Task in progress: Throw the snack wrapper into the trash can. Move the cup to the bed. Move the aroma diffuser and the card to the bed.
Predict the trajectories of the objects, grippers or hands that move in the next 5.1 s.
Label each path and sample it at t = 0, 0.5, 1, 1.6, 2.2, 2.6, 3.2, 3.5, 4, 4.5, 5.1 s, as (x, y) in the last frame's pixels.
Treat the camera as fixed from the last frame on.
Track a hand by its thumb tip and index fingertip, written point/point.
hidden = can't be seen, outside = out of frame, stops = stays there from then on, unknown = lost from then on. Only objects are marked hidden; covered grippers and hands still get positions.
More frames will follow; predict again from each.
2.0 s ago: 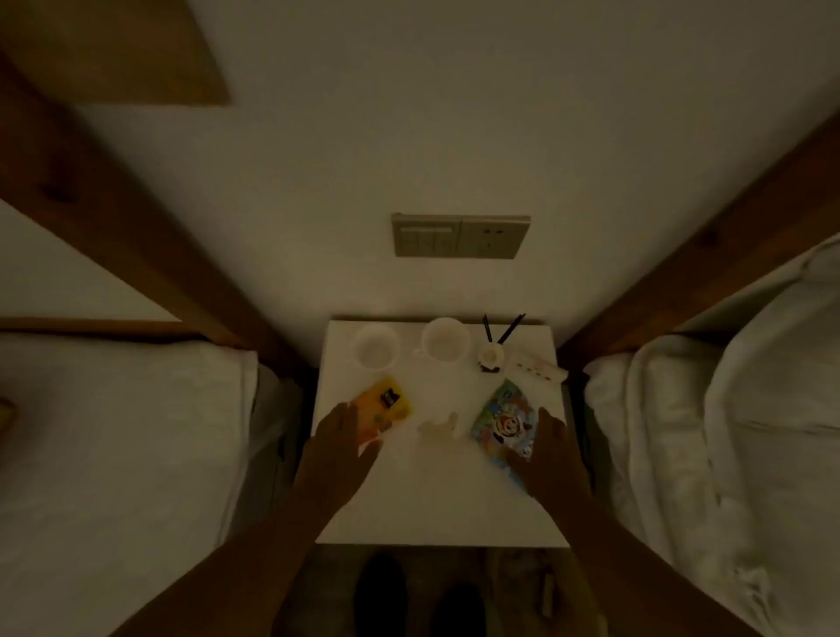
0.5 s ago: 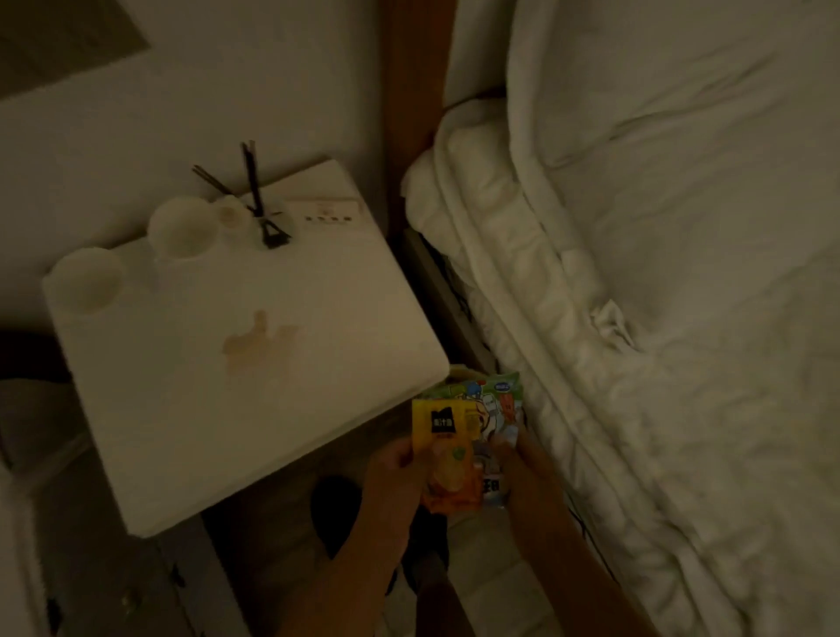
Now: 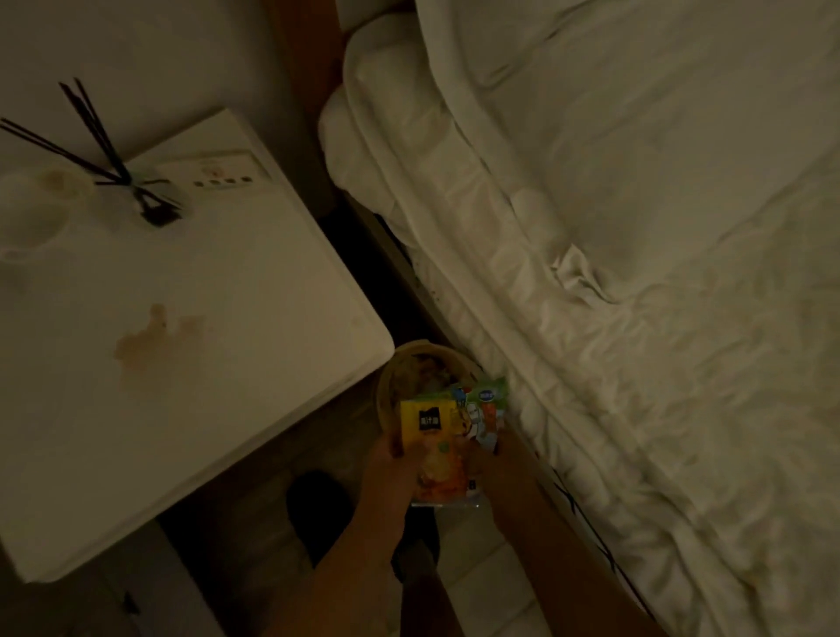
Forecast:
yellow snack wrapper: (434, 449) (419, 429) hidden hidden hidden hidden hidden hidden hidden hidden hidden
green and blue snack wrapper: (479, 420) (445, 405) (383, 401) hidden hidden hidden hidden hidden hidden hidden hidden
white cup: (26, 214) (26, 214) (26, 214) (26, 214) (26, 214) outside outside outside outside outside outside
left hand: (433, 438)/(427, 429) (416, 419)/(415, 429) (368, 421)/(373, 421) outside outside outside outside outside outside outside (82, 327)/(54, 297)
right hand: (454, 438)/(464, 423) (427, 412)/(444, 407) (410, 405)/(414, 402) outside (34, 267)/outside outside outside outside outside outside (220, 278)/(231, 267)

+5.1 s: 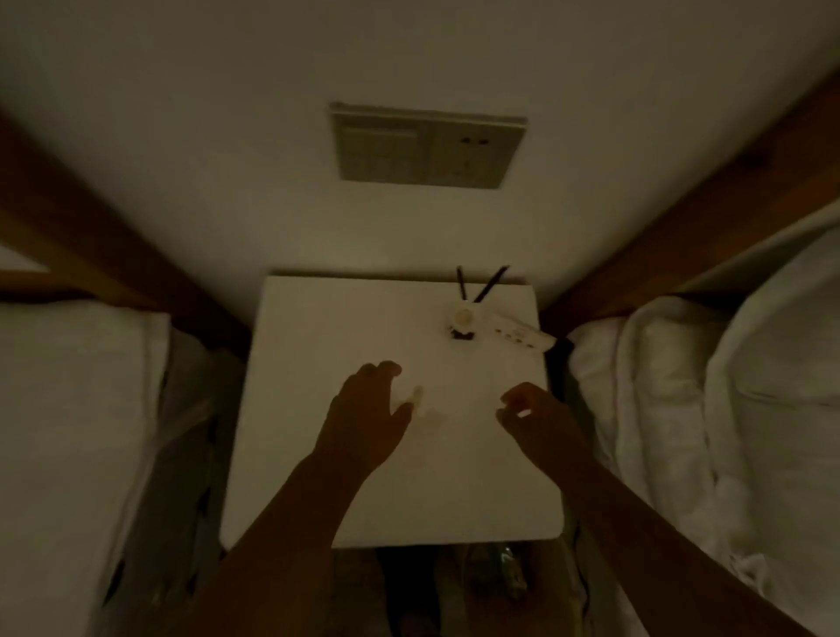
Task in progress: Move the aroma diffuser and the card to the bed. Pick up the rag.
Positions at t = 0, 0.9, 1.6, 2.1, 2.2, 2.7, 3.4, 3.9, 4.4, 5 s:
reed aroma diffuser with white flower: (462, 322) (404, 334) outside outside outside outside stops
small printed card: (520, 334) (475, 328) outside outside stops
left hand: (411, 402)/(399, 366) (432, 348)/(409, 320) outside outside outside outside unknown
right hand: (496, 413)/(503, 408) (478, 330)/(476, 322) outside outside outside outside unknown

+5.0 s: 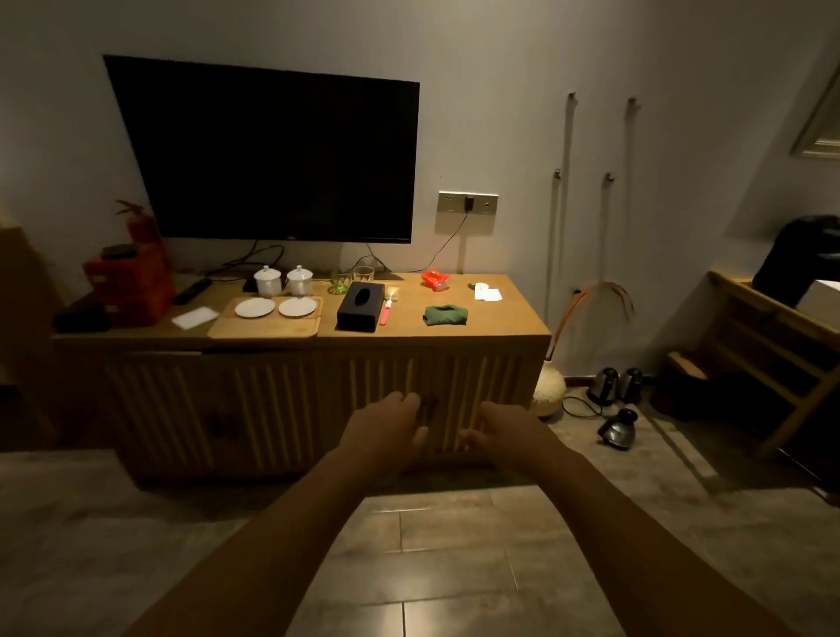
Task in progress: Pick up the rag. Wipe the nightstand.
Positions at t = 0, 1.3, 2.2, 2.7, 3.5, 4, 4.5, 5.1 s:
dark green rag: (445, 315) (444, 310) (560, 458) outside hidden hidden hidden hidden
left hand: (428, 425)/(422, 406) (440, 320)/(444, 309) (551, 446)/(564, 451) outside unknown
right hand: (460, 432)/(475, 430) (452, 321)/(452, 308) (563, 460)/(568, 471) unknown

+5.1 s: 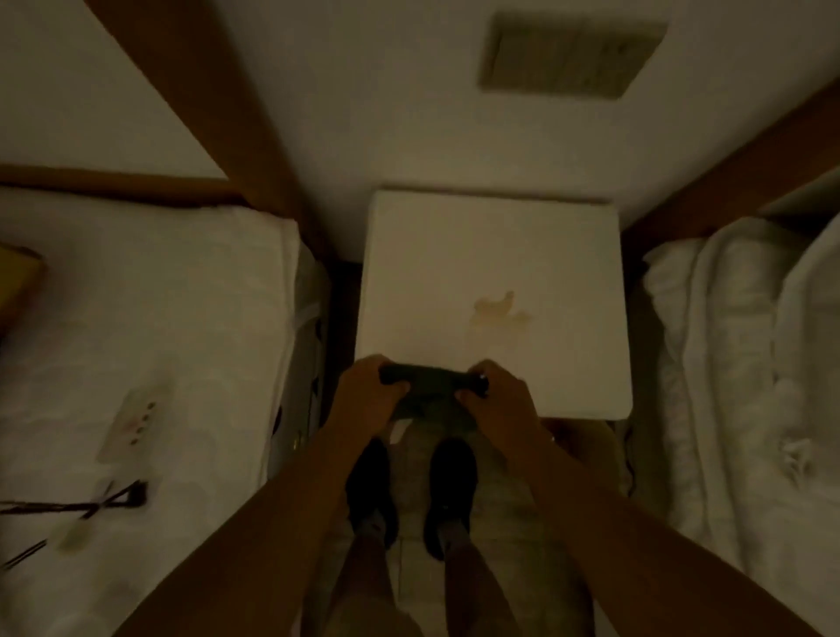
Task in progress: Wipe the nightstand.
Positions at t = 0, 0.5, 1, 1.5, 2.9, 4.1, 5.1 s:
dark green rag: (433, 391) (405, 369) (491, 304) (601, 273) (412, 244) (430, 371) (378, 419)
left hand: (406, 381)/(398, 379) (396, 342)/(389, 325) (405, 319)/(409, 294) (412, 320)/(409, 290) (414, 320)/(393, 292) (412, 315)/(412, 291) (359, 426)/(363, 410)
right hand: (459, 388)/(467, 381) (413, 387)/(411, 360) (471, 315)/(485, 282) (596, 275)/(627, 254) (383, 257)/(385, 224) (383, 391)/(383, 356) (398, 424)/(389, 412)

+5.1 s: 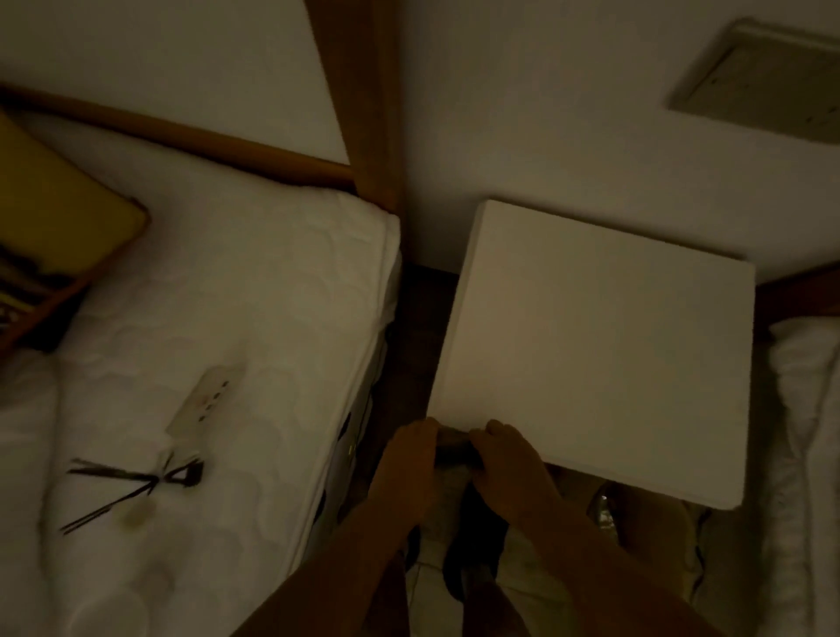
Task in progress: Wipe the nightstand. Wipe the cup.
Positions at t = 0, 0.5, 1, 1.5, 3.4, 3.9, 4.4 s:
dark green rag: (454, 449) (280, 632) outside outside outside outside outside
left hand: (434, 454)/(439, 435) (259, 546)/(273, 523) outside outside outside outside outside
right hand: (476, 460)/(466, 443) outside/(259, 593) outside outside outside unknown

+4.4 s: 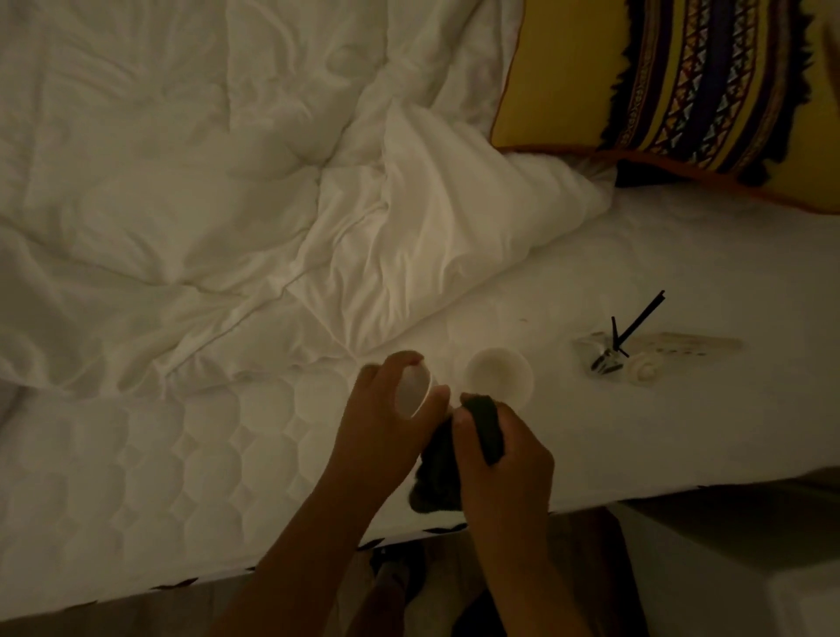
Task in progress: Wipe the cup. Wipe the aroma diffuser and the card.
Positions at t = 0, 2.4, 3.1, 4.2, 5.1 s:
white cup: (497, 377) (552, 447) (577, 433) (507, 369) (511, 375)
reed aroma diffuser with white flower: (613, 357) (613, 357) (613, 357) (613, 357) (634, 370)
dark green rag: (453, 453) (600, 452) (621, 429) (615, 459) (711, 457)
left hand: (444, 386)/(426, 356) (568, 375)/(571, 387) (570, 363)/(567, 374) (529, 393)/(512, 336) (651, 360)/(649, 351)
right hand: (455, 410)/(458, 407) (585, 355)/(558, 371) (632, 348)/(563, 339) (643, 406)/(626, 424) (737, 416)/(722, 418)

